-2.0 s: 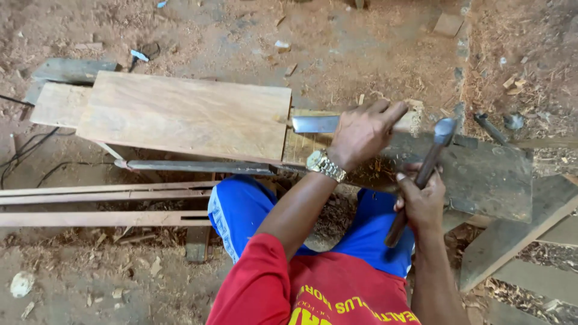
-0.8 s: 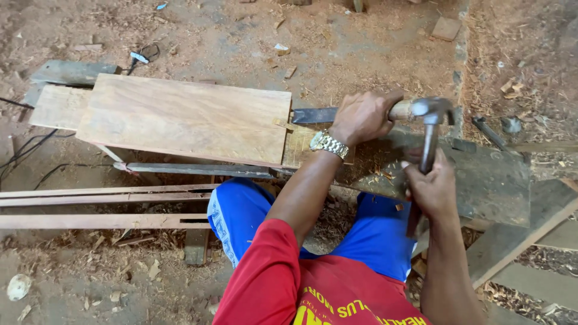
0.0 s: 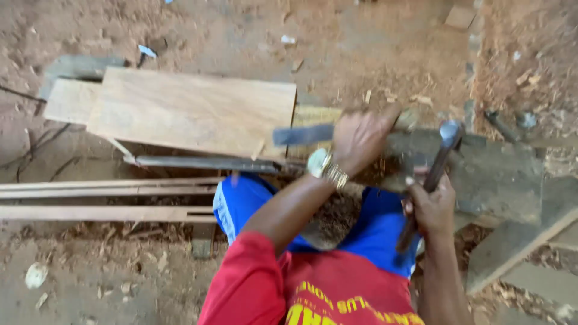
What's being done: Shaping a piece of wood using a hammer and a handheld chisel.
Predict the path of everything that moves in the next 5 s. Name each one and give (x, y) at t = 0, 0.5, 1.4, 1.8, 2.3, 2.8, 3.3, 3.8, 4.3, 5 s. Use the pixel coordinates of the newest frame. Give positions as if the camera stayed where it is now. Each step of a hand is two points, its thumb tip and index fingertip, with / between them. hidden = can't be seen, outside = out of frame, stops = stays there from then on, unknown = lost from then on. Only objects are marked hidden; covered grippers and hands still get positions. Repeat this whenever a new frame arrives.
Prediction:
claw hammer with dark handle: (434, 178) (431, 193) (436, 198) (436, 185) (409, 186) (415, 184) (424, 195) (432, 193) (413, 199) (414, 201)
wide chisel with wooden handle: (344, 129) (277, 218) (349, 141) (348, 138) (348, 140) (343, 140) (352, 154) (347, 151) stops
left hand: (392, 129)/(395, 108) (318, 220)/(322, 194) (384, 149)/(393, 126) (383, 145)/(386, 125) (383, 142)/(389, 124) (381, 143)/(383, 130) (395, 162)/(401, 138) (390, 158)/(388, 139) (380, 163)/(388, 137) (385, 160)/(383, 148)
right hand: (410, 185)/(417, 175) (410, 194)/(417, 185) (415, 196)/(425, 184) (412, 186)/(421, 174) (399, 190)/(404, 181) (392, 192)/(398, 182) (404, 199)/(411, 188) (410, 198)/(417, 185) (397, 201)/(403, 191) (391, 208)/(398, 198)

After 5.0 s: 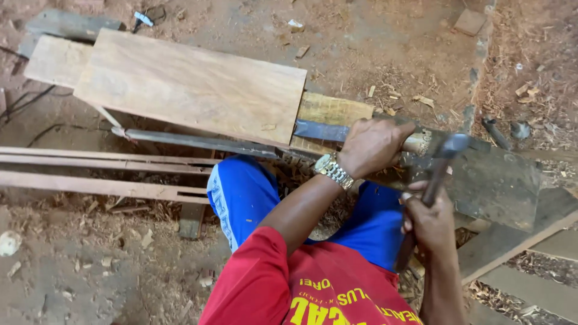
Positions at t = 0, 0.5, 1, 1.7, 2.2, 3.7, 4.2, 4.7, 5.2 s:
claw hammer with dark handle: (431, 192) (433, 201) (452, 198) (439, 208) (466, 210) (418, 173) stops
wide chisel with wooden handle: (363, 136) (370, 155) (366, 151) (363, 144) (258, 188) (328, 207) (530, 181) hidden hidden
wide wooden board with tenons: (195, 88) (195, 88) (195, 88) (195, 88) (195, 88) (195, 88) (195, 88) (195, 88) (225, 95)
left hand: (403, 147)/(403, 133) (409, 171)/(417, 150) (403, 164)/(411, 144) (412, 151)/(418, 127) (285, 167)/(285, 137) (343, 219)/(348, 190) (265, 149)/(257, 124) (243, 136)/(216, 113) (191, 115)/(177, 124)
right hand: (402, 197)/(409, 187) (413, 202)/(418, 192) (428, 201)/(437, 190) (416, 208)/(426, 196) (436, 209)/(448, 200) (350, 237)/(354, 216) (516, 194)/(536, 188) unknown

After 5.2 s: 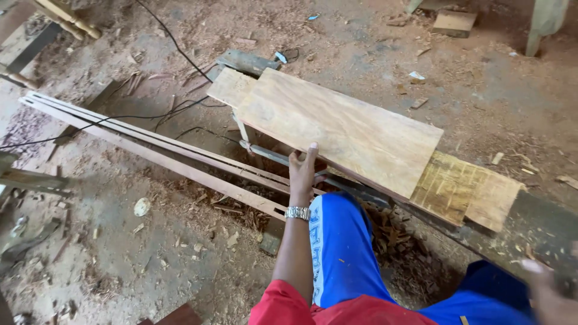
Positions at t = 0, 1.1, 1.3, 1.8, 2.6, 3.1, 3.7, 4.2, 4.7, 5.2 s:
wide wooden board with tenons: (341, 134) (329, 141) (336, 125) (357, 126) (356, 142) (357, 151) (344, 145) (344, 142) (352, 141) (352, 141)
left hand: (313, 145)/(293, 148) (301, 134)/(294, 138) (313, 153)/(319, 148) (333, 163)/(334, 166) (347, 179)/(343, 182) (351, 193)/(342, 190) (342, 188)/(334, 185) (354, 181)/(349, 194) (359, 182)/(357, 199) (509, 304)/(514, 302)
right hand: (487, 273)/(525, 237) (456, 267)/(464, 249) (468, 266)/(475, 254) (457, 259)/(461, 258) (464, 251)/(471, 255) (475, 262)/(486, 268) (484, 220)/(491, 222) (500, 190)/(500, 189) outside outside

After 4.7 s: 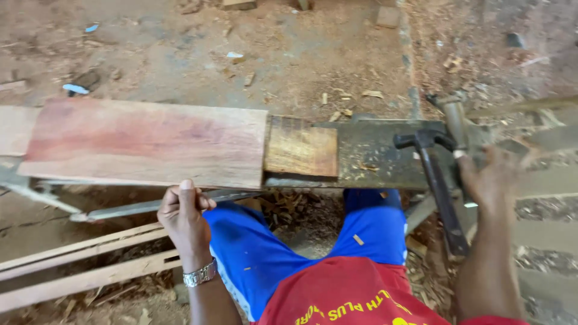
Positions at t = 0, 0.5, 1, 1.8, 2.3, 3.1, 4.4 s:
claw hammer with dark handle: (440, 188) (440, 188) (440, 188) (430, 180) (423, 103) (425, 61) (406, 62)
wide chisel with wooden handle: (461, 144) (483, 143) (342, 143) (222, 131) (251, 117) (247, 121) (243, 105)
left hand: (189, 182)/(197, 198) (338, 205)/(341, 201) (351, 143)/(346, 119) (239, 115)/(230, 105) (278, 118)/(265, 111) (271, 119)/(257, 112) (268, 99)/(256, 99)
right hand: (462, 159)/(482, 149) (472, 163)/(488, 154) (381, 188)/(390, 162) (425, 194)/(437, 178) (413, 148)/(431, 127) (371, 107)/(361, 49) (392, 119)/(410, 50)

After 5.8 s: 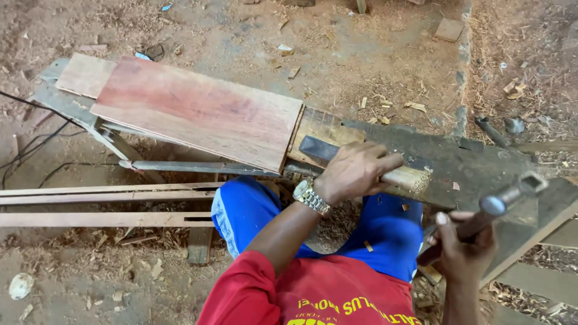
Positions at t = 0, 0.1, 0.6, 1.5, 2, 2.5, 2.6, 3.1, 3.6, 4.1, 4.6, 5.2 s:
claw hammer with dark handle: (479, 221) (474, 229) (471, 231) (489, 217) (414, 185) (447, 205) (446, 203) (446, 204) (459, 199) (449, 183) (414, 197) (455, 187)
wide chisel with wooden handle: (363, 164) (362, 158) (358, 137) (359, 133) (357, 128) (365, 140) (367, 136) (361, 121) (361, 121) (361, 120) (355, 110) (294, 62)
left hand: (391, 186)/(398, 162) (388, 180)/(392, 157) (386, 151)/(388, 132) (388, 143)/(391, 122) (387, 137)/(386, 117) (391, 152)/(397, 133) (391, 150)/(398, 131) (393, 134)/(392, 115) (395, 133)/(391, 113) (390, 134)/(391, 111) (385, 120)/(383, 95) (321, 52)/(317, 53)
right hand: (440, 217)/(454, 213) (438, 225)/(452, 222) (438, 226)/(448, 222) (452, 208)/(463, 205) (390, 192)/(396, 188) (419, 202)/(427, 199) (417, 201)/(423, 200) (417, 202)/(426, 199) (428, 197)/(436, 195) (410, 180)/(420, 175) (391, 203)/(399, 198) (424, 203)/(438, 180)

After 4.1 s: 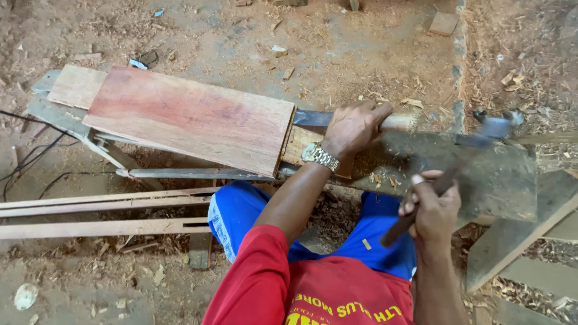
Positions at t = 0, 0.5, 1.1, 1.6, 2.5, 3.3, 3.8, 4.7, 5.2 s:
claw hammer with dark handle: (444, 181) (410, 195) (450, 185) (464, 130) (333, 56) (361, 56) (444, 51) outside (368, 64)
wide chisel with wooden handle: (356, 119) (349, 110) (285, 62) (295, 74) (287, 63) (290, 63) (288, 66) (288, 77) (291, 75)
left hand: (385, 132)/(386, 110) (379, 118)/(377, 93) (313, 52)/(309, 52) (321, 65)/(310, 51) (311, 61)/(306, 61) (317, 67)/(308, 60) (310, 59)/(305, 57) (314, 69)/(301, 65) (316, 72)/(306, 62)
right hand: (406, 179)/(415, 174) (387, 202)/(395, 196) (420, 202)/(433, 178) (433, 159)/(455, 142) (370, 81)/(371, 48) (409, 98)/(408, 71) (448, 98)/(470, 81) (451, 67)/(469, 60) (408, 109)/(408, 87)

